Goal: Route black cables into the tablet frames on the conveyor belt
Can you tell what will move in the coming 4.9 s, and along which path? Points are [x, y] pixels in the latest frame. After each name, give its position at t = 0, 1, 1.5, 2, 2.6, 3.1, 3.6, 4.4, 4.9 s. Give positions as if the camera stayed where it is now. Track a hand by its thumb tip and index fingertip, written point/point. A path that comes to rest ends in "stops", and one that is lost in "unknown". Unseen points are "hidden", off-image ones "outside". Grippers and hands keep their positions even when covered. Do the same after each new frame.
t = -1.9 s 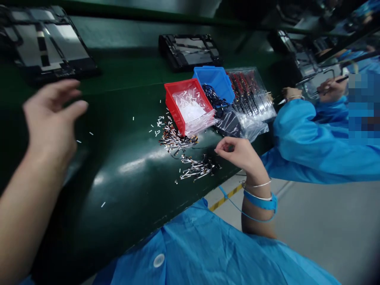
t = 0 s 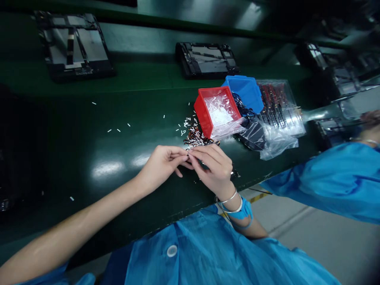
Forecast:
black tablet frame with silver plates: [207, 60] [207, 60] [199, 55] [138, 109] [146, 162] stops
thin black cable: [188, 154] [206, 128] [220, 126] [221, 131] [103, 174] [111, 173] [113, 169] [115, 162] [113, 157]
left hand: [191, 156]/[194, 161] [183, 109]/[182, 107] [191, 51]/[183, 51] [139, 146]/[136, 149] [113, 221]/[122, 217] [112, 198]/[115, 179] [122, 195]/[121, 172] [121, 198]/[126, 172] [125, 201]/[129, 173]
right hand: [192, 155]/[186, 156] [210, 133]/[201, 132] [221, 135]/[216, 131] [218, 135]/[218, 132] [108, 172]/[117, 165] [117, 161]/[118, 161] [123, 157]/[122, 158] [129, 155]/[125, 158] [125, 150]/[122, 151]

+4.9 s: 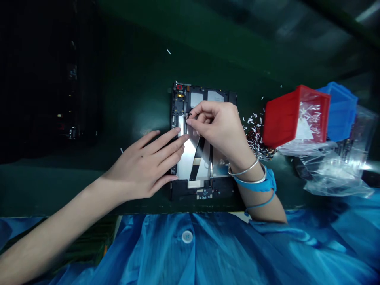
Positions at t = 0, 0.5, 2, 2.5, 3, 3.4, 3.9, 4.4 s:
black tablet frame with silver plates: [204, 142] [204, 142] outside outside stops
black tablet frame with silver plates: hidden hidden hidden hidden [195, 160] [184, 159] [195, 166] [208, 173]
thin black cable: [186, 127] [183, 140] hidden hidden hidden hidden hidden hidden
thin black cable: hidden hidden hidden hidden hidden hidden [272, 186] [284, 188]
left hand: [180, 178]/[188, 151] [172, 159]/[178, 127] unknown
right hand: [189, 122]/[188, 123] [232, 141]/[234, 134] [246, 17]/[251, 8] unknown

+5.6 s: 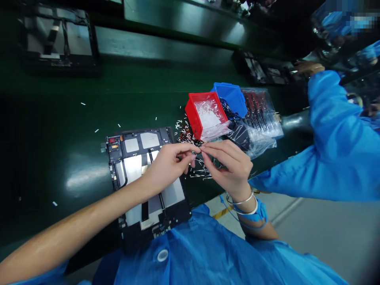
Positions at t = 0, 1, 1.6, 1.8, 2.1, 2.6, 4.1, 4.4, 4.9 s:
thin black cable: [199, 149] [190, 143] [214, 122] [185, 142] [152, 167] [120, 187] [124, 181] [125, 180] [123, 175]
left hand: [194, 156]/[202, 156] [188, 147]/[194, 148] [189, 145]/[191, 150] [181, 154]/[182, 158] [131, 183]/[140, 189] [98, 213]/[106, 195] [122, 211]/[123, 189] [122, 211]/[124, 188] [117, 213]/[126, 188]
right hand: [205, 151]/[200, 152] [191, 146]/[188, 147] [216, 125]/[207, 122] [192, 143]/[183, 144] [152, 164]/[152, 171] [123, 177]/[124, 179] [129, 173]/[129, 175] stops

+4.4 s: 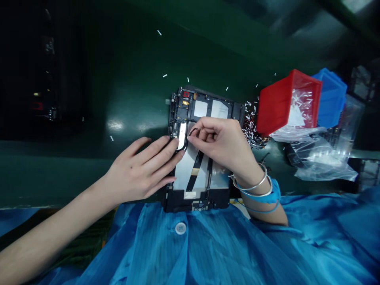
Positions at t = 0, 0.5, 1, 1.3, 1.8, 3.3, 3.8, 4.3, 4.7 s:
black tablet frame with silver plates: [201, 152] [201, 152] [201, 152] [201, 152] [201, 152] [134, 124] [141, 48] outside outside
thin black cable: [185, 144] [186, 139] [187, 134] [187, 147] [189, 128] outside stops
thin black cable: hidden hidden hidden hidden hidden hidden [267, 170] [299, 163] [265, 149]
left hand: [173, 175]/[183, 152] [174, 175]/[187, 154] [182, 159]/[190, 139] [171, 157]/[188, 138] [180, 170]/[192, 147] unknown
right hand: [191, 138]/[192, 140] [190, 137]/[191, 139] [212, 126]/[214, 129] [233, 138]/[231, 138] [193, 121]/[195, 122] [231, 159]/[228, 129] [268, 169]/[262, 168] [317, 164]/[310, 165] [274, 147]/[275, 146]

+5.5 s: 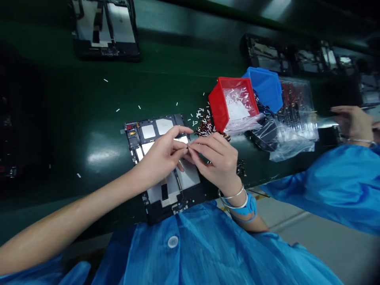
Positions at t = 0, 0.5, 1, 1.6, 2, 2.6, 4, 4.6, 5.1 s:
thin black cable: [188, 146] [258, 117] [184, 156] [139, 173] [142, 171] [144, 165] [142, 159] [141, 170] [139, 168]
left hand: [191, 150]/[195, 134] [187, 145]/[185, 113] [167, 165]/[168, 118] [125, 197]/[135, 182] [125, 193]/[135, 180] [137, 196]/[143, 176] [140, 190]/[147, 171] [111, 168]/[128, 156] [123, 174]/[133, 165]
right hand: [192, 149]/[187, 153] [247, 110]/[244, 103] [185, 147]/[180, 152] [138, 168]/[136, 164] [144, 162]/[145, 163] [146, 153]/[146, 150] [145, 153]/[144, 154] [144, 174]/[146, 178] [147, 168]/[145, 174]

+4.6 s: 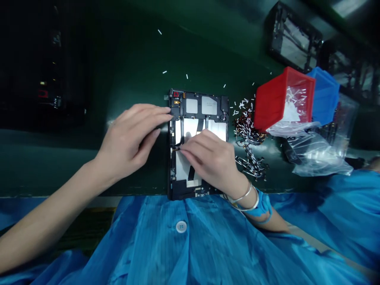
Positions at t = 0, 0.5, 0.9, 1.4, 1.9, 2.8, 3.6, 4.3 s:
thin black cable: [180, 142] [180, 140] [191, 136] hidden hidden [192, 137] [190, 136] [183, 143]
left hand: [159, 129]/[176, 122] [168, 140]/[178, 134] [189, 134]/[188, 139] [203, 141]/[198, 144] [202, 139]/[200, 142] [192, 136]/[193, 144] [190, 136]/[194, 142] [169, 145]/[182, 137]
right hand: [184, 147]/[181, 153] [188, 142]/[185, 147] [190, 139]/[190, 143] [333, 176]/[325, 173] [305, 155]/[305, 155] [193, 139]/[194, 139] [188, 132]/[193, 135] [183, 152]/[182, 153]

